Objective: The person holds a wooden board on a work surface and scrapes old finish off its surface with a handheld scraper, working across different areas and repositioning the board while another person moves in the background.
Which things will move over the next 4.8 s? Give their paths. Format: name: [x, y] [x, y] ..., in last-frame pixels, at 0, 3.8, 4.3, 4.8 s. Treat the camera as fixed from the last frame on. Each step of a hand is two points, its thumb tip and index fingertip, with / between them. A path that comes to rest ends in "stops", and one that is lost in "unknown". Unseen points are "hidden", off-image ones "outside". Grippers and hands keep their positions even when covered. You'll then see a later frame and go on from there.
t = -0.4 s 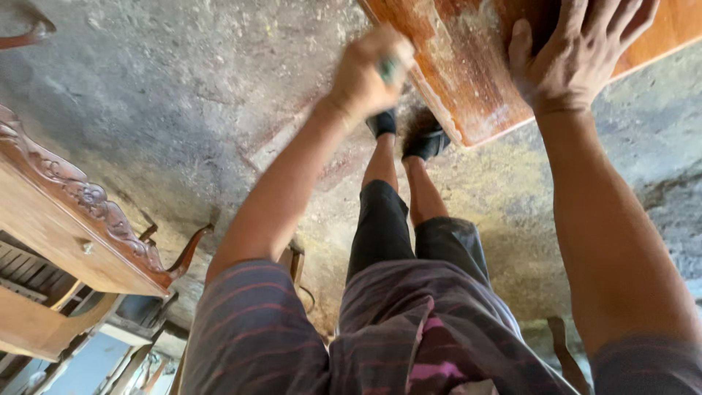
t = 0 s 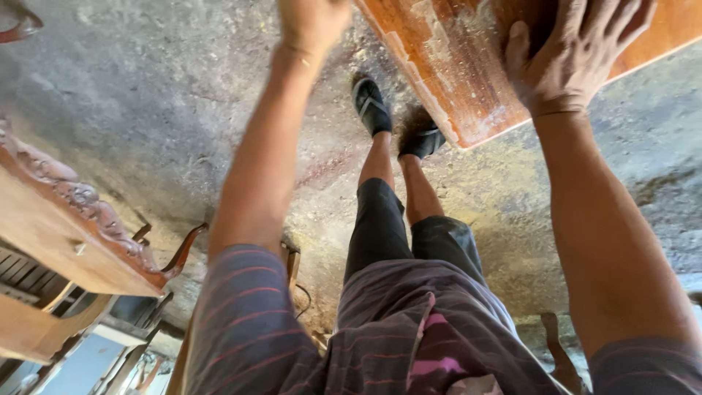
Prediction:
right hand: [535, 31]/outside [523, 43]/outside stops

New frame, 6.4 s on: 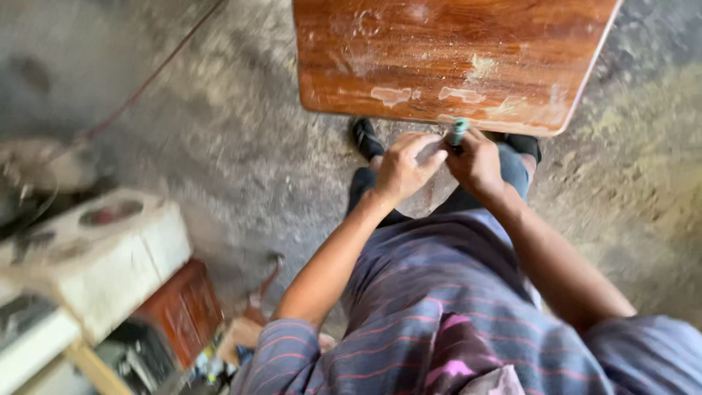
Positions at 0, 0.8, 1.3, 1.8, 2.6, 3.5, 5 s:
green-handled scraper: [457, 134] [529, 153] [583, 167] [548, 162] [503, 155] [519, 137] [450, 121]
left hand: [436, 153]/[431, 142] [314, 46]/[301, 62] [317, 43]/[303, 63] [318, 43]/[303, 64] [323, 40]/[301, 66] [405, 60]/[401, 2] [402, 59]/outside
right hand: [445, 145]/[449, 140] [544, 143]/[542, 150] [516, 131]/[508, 135] unknown

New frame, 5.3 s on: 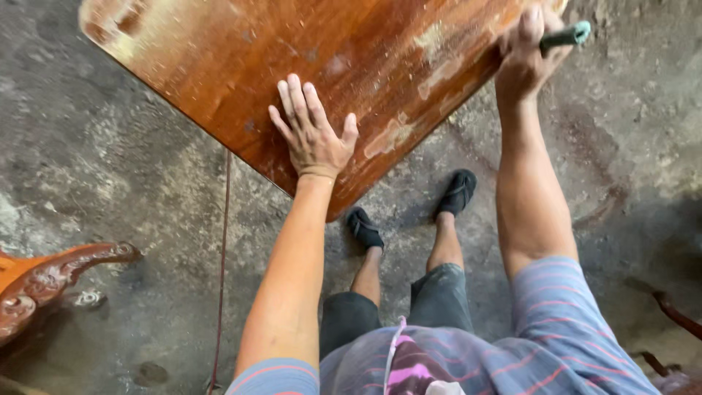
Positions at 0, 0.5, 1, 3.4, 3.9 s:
green-handled scraper: [551, 39] [512, 57] [547, 54] [517, 90] [417, 181]
right hand: [492, 41]/[479, 62] [464, 57]/[462, 82] [480, 72]/[467, 90] [477, 71]/[466, 82] [399, 145]/[399, 151]

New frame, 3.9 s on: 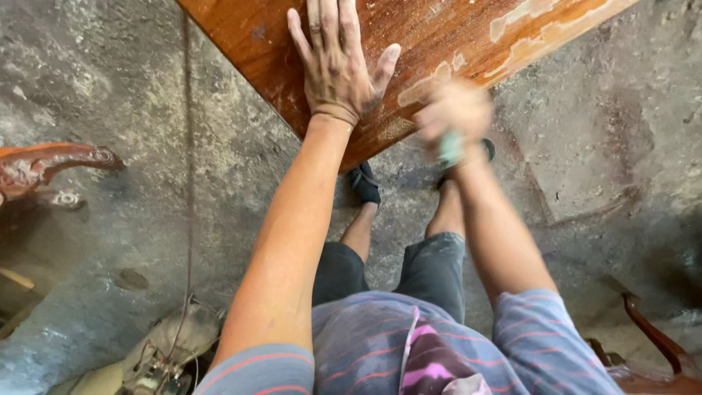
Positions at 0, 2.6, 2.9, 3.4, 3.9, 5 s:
green-handled scraper: [449, 145] [572, 146] outside [676, 132] [575, 228] [630, 69]
left hand: [394, 45]/outside [377, 30]/outside [400, 102]/[370, 63] [348, 174]/[334, 160] [304, 147]/[299, 110] outside
right hand: [440, 96]/[435, 104] [555, 123]/[532, 126] outside/[692, 123] [628, 130]/[617, 126] [552, 207]/[543, 201] [591, 47]/[605, 38]

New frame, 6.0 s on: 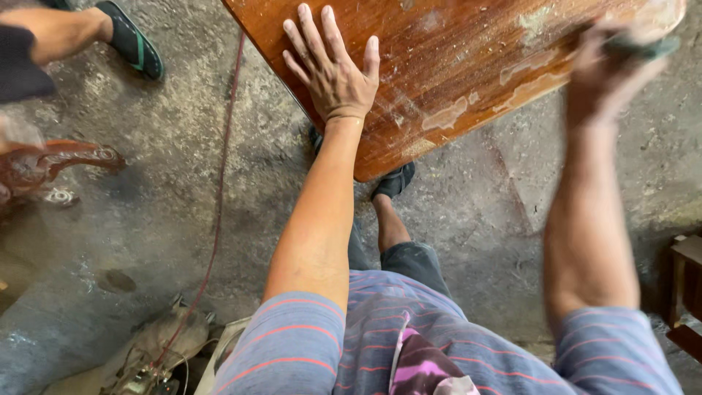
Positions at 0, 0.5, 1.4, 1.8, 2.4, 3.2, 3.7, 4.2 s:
green-handled scraper: [627, 47] [523, 106] [471, 135] [467, 125] [522, 115] [626, 58] [653, 38] [658, 25]
right hand: [564, 48]/[555, 52] [505, 79]/[505, 81] [498, 94]/[490, 97] [494, 95]/[477, 93] [506, 97]/[502, 97] [577, 44]/[578, 49] [587, 53]/[573, 54] [588, 34]/[587, 29]

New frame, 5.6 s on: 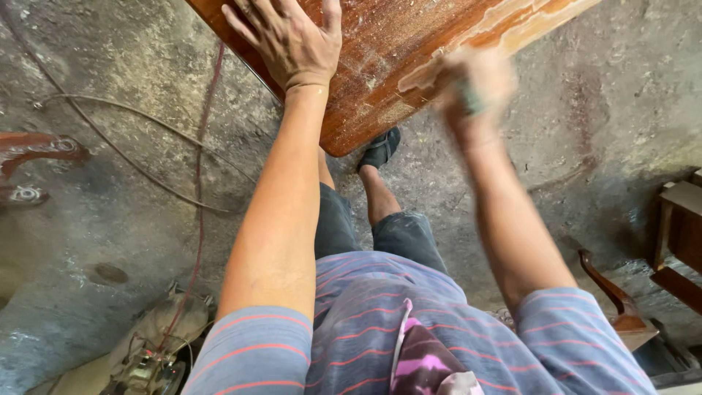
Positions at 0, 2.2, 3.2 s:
green-handled scraper: [467, 94] [484, 107] [510, 97]
right hand: [467, 53]/[458, 61] [483, 77]/[481, 76] [494, 62]/[495, 72]

